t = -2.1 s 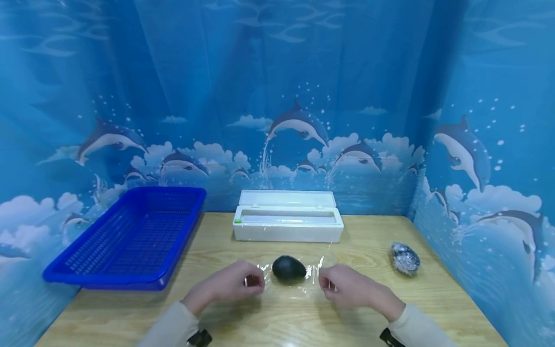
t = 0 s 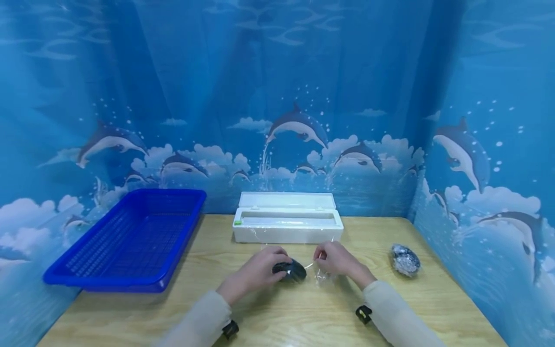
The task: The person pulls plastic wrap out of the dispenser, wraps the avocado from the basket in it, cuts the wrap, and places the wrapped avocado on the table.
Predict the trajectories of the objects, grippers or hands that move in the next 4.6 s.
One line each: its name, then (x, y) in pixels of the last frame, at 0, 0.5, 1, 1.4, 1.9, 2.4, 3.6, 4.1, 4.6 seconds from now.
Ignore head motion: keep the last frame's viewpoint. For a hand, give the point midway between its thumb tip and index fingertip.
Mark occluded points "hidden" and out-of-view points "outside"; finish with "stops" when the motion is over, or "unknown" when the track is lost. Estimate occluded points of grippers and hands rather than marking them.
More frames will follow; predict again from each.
dark green avocado: (290, 270) (289, 269) (289, 265) (287, 262) (287, 258) (287, 256) (287, 260) stops
sheet of clear plastic wrap: (297, 264) (293, 263) (290, 257) (289, 254) (288, 252) (288, 252) (288, 256) (288, 256) (283, 258)
left hand: (289, 269) (290, 270) (287, 266) (287, 262) (287, 259) (286, 255) (286, 253) (282, 251) (257, 227)
right hand: (316, 263) (301, 257) (290, 267) (288, 262) (287, 259) stops

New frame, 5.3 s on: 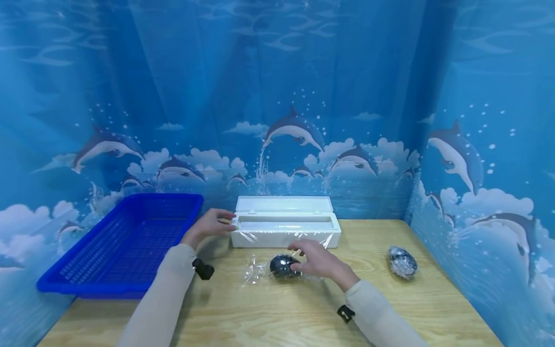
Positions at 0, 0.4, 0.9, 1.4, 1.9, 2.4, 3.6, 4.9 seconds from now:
green slide cutter of the dispenser: (235, 228) (235, 228) (235, 228) (235, 228) (235, 228) (235, 228) (236, 227) (247, 227)
right hand: (289, 259) (289, 259) (288, 258) (284, 254) (281, 249) (268, 232) (236, 235) (249, 234)

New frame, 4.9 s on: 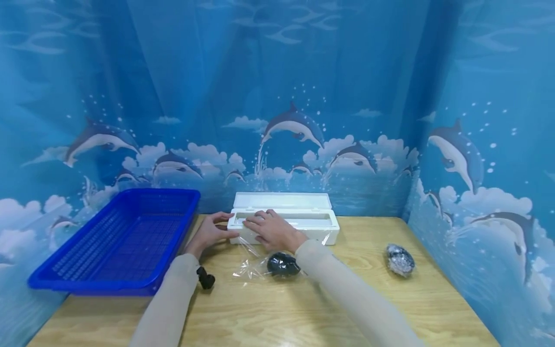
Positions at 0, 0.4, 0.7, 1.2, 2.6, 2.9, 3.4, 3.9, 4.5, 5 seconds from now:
green slide cutter of the dispenser: (245, 224) (243, 224) (243, 225) (247, 225) (270, 225) (278, 226) (287, 225) (307, 225) (328, 225) (329, 225)
right hand: (247, 231) (245, 231) (245, 230) (249, 231) (272, 230) (281, 231) (286, 232) (306, 231) (328, 230) (330, 230)

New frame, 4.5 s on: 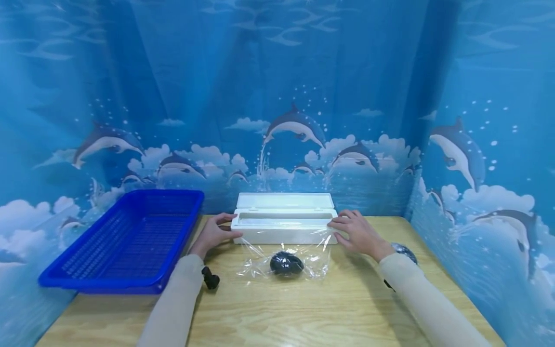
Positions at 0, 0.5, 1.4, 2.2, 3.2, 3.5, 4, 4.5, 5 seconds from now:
dark green avocado: (286, 263) (286, 263) (286, 263) (286, 264) (287, 276) (286, 279) (288, 277) stops
sheet of clear plastic wrap: (285, 258) (285, 258) (285, 258) (288, 260) (289, 275) stops
left hand: (239, 224) (238, 224) (237, 224) (280, 259) (283, 276) (284, 277) (285, 280) (284, 278) (282, 275)
right hand: (330, 230) (332, 229) (331, 229) (287, 268) (289, 280) (290, 283) (289, 279) stops

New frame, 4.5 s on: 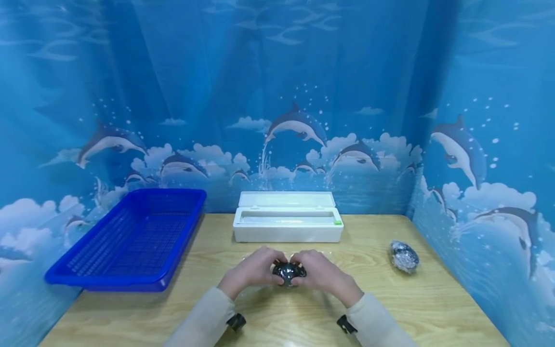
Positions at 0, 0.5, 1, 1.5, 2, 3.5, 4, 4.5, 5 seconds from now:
dark green avocado: (289, 273) (288, 271) (288, 275) (288, 273) (288, 277) (288, 278) (287, 282) (285, 282) (284, 285)
sheet of clear plastic wrap: (289, 273) (288, 271) (288, 275) (288, 273) (288, 277) (292, 282) (290, 290) (287, 291) (287, 296)

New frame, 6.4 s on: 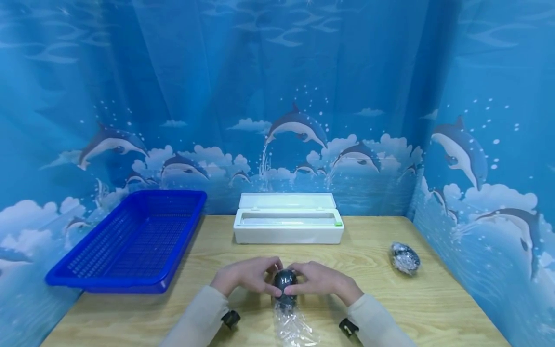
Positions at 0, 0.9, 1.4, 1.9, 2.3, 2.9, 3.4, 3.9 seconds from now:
dark green avocado: (285, 286) (287, 271) (288, 261) (289, 254) (291, 251) (292, 251) (290, 253) (288, 271)
sheet of clear plastic wrap: (288, 302) (285, 282) (289, 272) (290, 263) (291, 253) (292, 251) (290, 253) (288, 271)
left hand: (282, 285) (284, 273) (284, 263) (284, 256) (286, 249) (287, 248) (287, 249) (285, 263)
right hand: (284, 283) (288, 270) (289, 260) (291, 255) (292, 253) (295, 246) (295, 249) (291, 264)

